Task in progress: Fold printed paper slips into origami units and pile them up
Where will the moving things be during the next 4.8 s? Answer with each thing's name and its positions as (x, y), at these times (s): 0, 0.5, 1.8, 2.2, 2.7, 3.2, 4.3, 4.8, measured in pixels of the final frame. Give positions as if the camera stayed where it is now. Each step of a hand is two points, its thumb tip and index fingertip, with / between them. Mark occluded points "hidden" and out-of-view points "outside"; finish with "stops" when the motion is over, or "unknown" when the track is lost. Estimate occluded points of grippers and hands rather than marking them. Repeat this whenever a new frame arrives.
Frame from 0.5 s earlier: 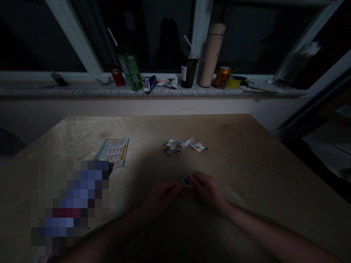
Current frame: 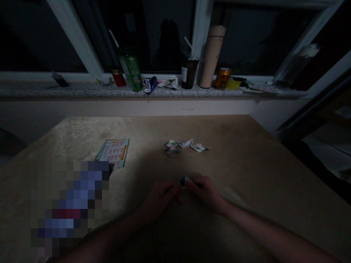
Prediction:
folded printed paper origami boat: (184, 181) (183, 182) (179, 182) (182, 181) (182, 185) (181, 188) (182, 182) (181, 182)
left hand: (179, 185)/(181, 201) (183, 188)/(183, 201) (181, 186)/(180, 194) (178, 185)/(176, 169) (183, 193)/(183, 179) (181, 197)/(185, 180) (183, 187)/(186, 192) (179, 179)/(184, 192)
right hand: (185, 183)/(188, 193) (185, 185)/(189, 198) (188, 184)/(187, 192) (191, 183)/(197, 192) (188, 189)/(187, 190) (183, 194)/(183, 185) (189, 189)/(182, 179) (190, 185)/(181, 176)

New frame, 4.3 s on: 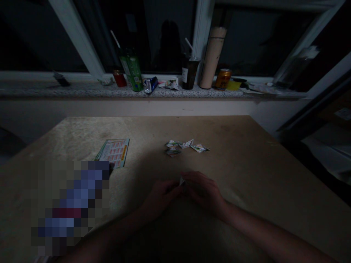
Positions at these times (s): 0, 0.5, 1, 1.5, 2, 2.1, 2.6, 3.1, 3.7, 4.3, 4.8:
folded printed paper origami boat: (182, 182) (181, 183) (179, 181) (178, 178) (181, 187) (181, 189) (185, 191) (184, 192) (186, 194) (183, 187) (180, 188)
left hand: (183, 187)/(186, 193) (179, 179)/(184, 193) (177, 181)/(182, 188) (183, 188)/(182, 188) (186, 197)/(186, 204) (186, 199)/(184, 206) (186, 201)/(184, 214) (187, 198)/(185, 213) (182, 191)/(181, 202) (179, 184)/(176, 195) (177, 182)/(179, 179)
right hand: (189, 189)/(182, 179) (190, 185)/(181, 177) (185, 191)/(176, 184) (187, 189)/(178, 178) (182, 184)/(186, 196) (182, 185)/(186, 196) (179, 191)/(185, 204) (183, 184)/(187, 200) (184, 182)/(189, 197) (179, 197)/(190, 206) (183, 183)/(185, 194)

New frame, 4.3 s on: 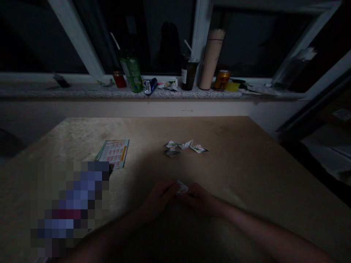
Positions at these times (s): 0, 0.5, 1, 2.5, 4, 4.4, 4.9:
left hand: (178, 184)/(176, 196) (176, 182)/(179, 180) (177, 184)/(178, 185) (178, 188)/(177, 189) (177, 184)/(169, 173) (179, 184)/(179, 190) (180, 186)/(181, 202)
right hand: (178, 198)/(189, 207) (183, 184)/(184, 194) (179, 188)/(180, 193) (188, 181)/(190, 188) (181, 187)/(183, 191) (183, 187)/(184, 195) (181, 188)/(180, 197)

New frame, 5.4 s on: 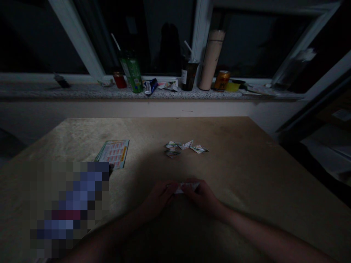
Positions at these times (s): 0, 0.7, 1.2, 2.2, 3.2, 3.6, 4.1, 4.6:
folded printed paper origami boat: (183, 188) (184, 188) (184, 189) (182, 185) (183, 180) (182, 177) (180, 177) (180, 181)
left hand: (178, 183)/(175, 198) (179, 185)/(175, 200) (175, 182)/(174, 203) (180, 188)/(177, 202) (170, 176)/(180, 184) (168, 174)/(174, 179) (165, 172)/(177, 182) (169, 174)/(176, 176)
right hand: (182, 185)/(185, 194) (181, 191)/(180, 200) (183, 189)/(182, 197) (183, 187)/(189, 201) (186, 183)/(184, 188) (196, 175)/(184, 173) (196, 174)/(184, 172) (192, 177)/(181, 179)

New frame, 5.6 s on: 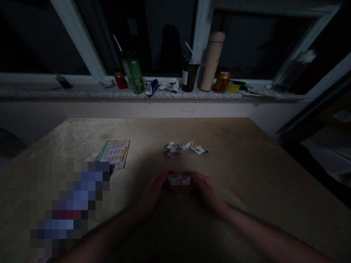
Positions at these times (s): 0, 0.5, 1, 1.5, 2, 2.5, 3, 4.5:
folded printed paper origami boat: (179, 180) (181, 176) (182, 173) (182, 173) (185, 174) (186, 174) (191, 162) (186, 154)
left hand: (168, 172)/(177, 174) (170, 174)/(175, 172) (168, 173)/(173, 169) (167, 173)/(174, 168) (171, 177)/(173, 170) (174, 174)/(177, 169) (182, 162)/(183, 161) (178, 154)/(179, 149)
right hand: (192, 174)/(182, 175) (195, 174)/(188, 167) (192, 181)/(188, 171) (195, 173)/(192, 167) (196, 170)/(196, 173) (197, 168)/(197, 171) (200, 154)/(199, 157) (196, 154)/(194, 153)

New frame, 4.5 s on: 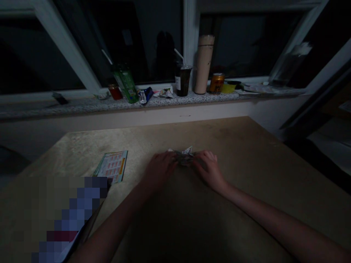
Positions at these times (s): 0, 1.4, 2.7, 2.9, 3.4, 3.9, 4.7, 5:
flat printed paper slip: (113, 167) (113, 167) (113, 170) (117, 173) (128, 182) (147, 192) (181, 208) (188, 213)
left hand: (176, 163)/(177, 156) (133, 210)/(130, 191) (130, 210)/(129, 199) unknown
right hand: (195, 162)/(193, 161) (139, 204)/(132, 198) (127, 183)/(120, 178) (131, 183)/(121, 182) (144, 191)/(134, 189) (167, 204)/(156, 201) (200, 224)/(185, 219) (209, 233)/(192, 226)

